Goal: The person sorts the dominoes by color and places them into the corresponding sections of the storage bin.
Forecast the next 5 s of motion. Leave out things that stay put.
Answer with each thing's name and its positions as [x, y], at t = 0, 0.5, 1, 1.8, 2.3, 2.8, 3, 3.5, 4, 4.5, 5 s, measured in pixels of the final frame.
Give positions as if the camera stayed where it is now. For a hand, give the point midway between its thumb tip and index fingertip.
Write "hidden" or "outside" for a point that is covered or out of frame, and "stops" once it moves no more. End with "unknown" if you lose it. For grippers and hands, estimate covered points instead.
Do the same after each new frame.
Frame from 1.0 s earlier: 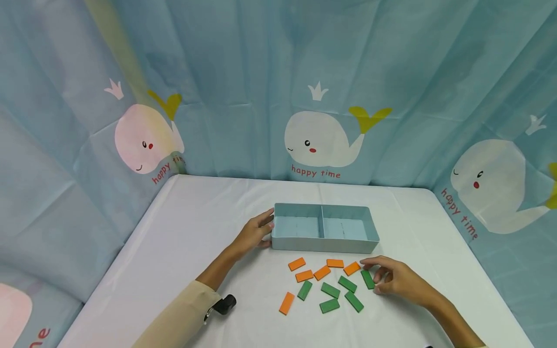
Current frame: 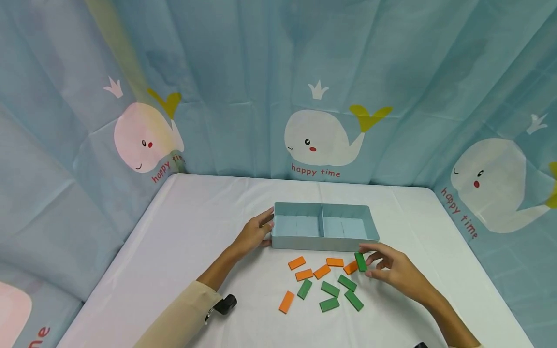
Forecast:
green domino: [360, 262] [350, 248] [339, 239] [319, 232] [308, 226] [303, 223] [301, 222] [295, 220] [289, 220] [286, 219] [281, 221]
right hand: [357, 262] [349, 247] [336, 240] [316, 232] [305, 226] [299, 222] [297, 221] [291, 218] [284, 218] [280, 218] [278, 217]

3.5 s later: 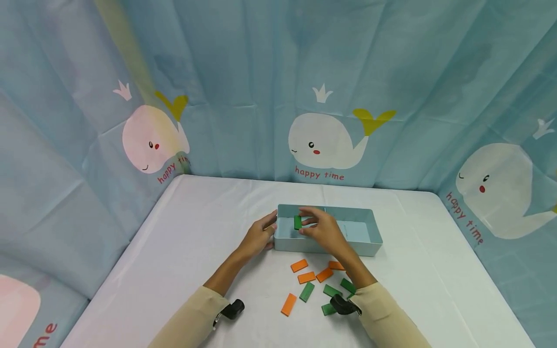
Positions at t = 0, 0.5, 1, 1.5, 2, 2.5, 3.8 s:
green domino: [298, 222] [292, 222] [289, 221] [284, 223] stops
right hand: [294, 220] [287, 220] [283, 220] [281, 219] [283, 219] [291, 217] [320, 247]

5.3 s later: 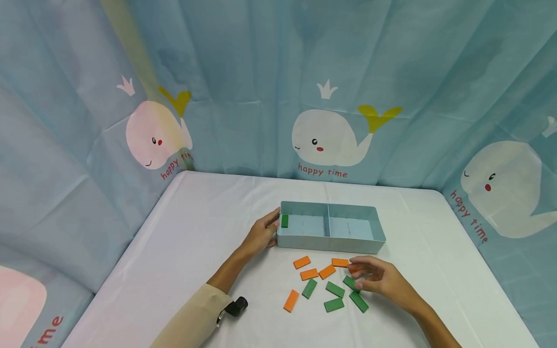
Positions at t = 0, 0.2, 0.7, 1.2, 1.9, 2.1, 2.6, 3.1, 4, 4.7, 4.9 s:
green domino: [352, 284] [351, 285] [350, 285] [350, 286] [350, 284] [349, 281] [347, 270] [341, 254] [330, 237] [321, 230] [318, 228]
right hand: [349, 275] [349, 277] [349, 284] [347, 287] [346, 285] [345, 282] [342, 270] [339, 253] [329, 236] [319, 230] [315, 228]

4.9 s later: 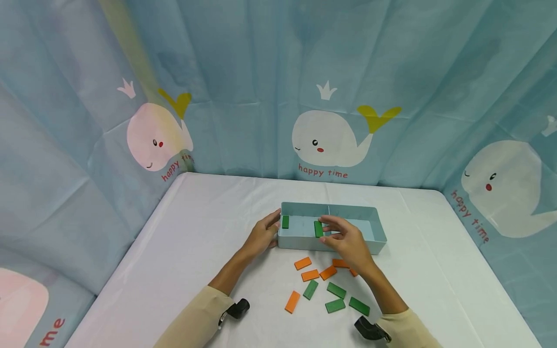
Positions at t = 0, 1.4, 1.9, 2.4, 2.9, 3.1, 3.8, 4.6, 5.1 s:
green domino: [319, 229] [303, 218] [300, 216] [298, 218] [295, 219] stops
right hand: [316, 229] [299, 218] [296, 215] [293, 216] [290, 217] [289, 218] [292, 216] [306, 224] [315, 235]

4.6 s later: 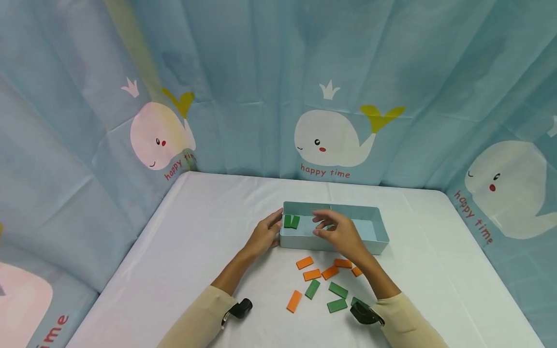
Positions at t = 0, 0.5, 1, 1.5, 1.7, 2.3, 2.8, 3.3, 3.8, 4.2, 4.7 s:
right hand: [308, 223] [317, 234] [325, 249] [333, 260] [337, 265] [347, 276] [349, 286] [349, 296] [350, 307] [350, 308] [348, 303]

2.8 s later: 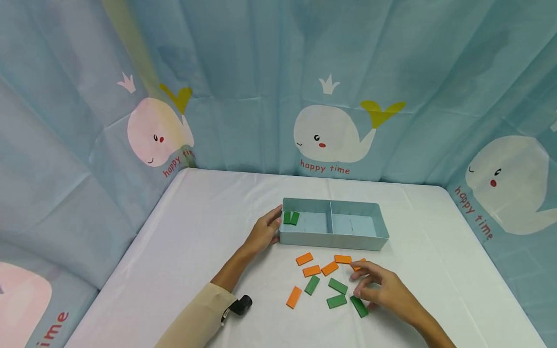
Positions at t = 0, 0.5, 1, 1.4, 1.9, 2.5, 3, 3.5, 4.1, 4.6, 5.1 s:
green domino: [359, 305] [358, 306] [358, 306] [358, 305] [355, 300] [344, 288] [338, 276] [331, 263] [327, 247] [324, 240] [320, 232]
right hand: [349, 282] [349, 292] [350, 304] [350, 305] [348, 299] [337, 284] [332, 274] [326, 260] [323, 247] [319, 241] [315, 233]

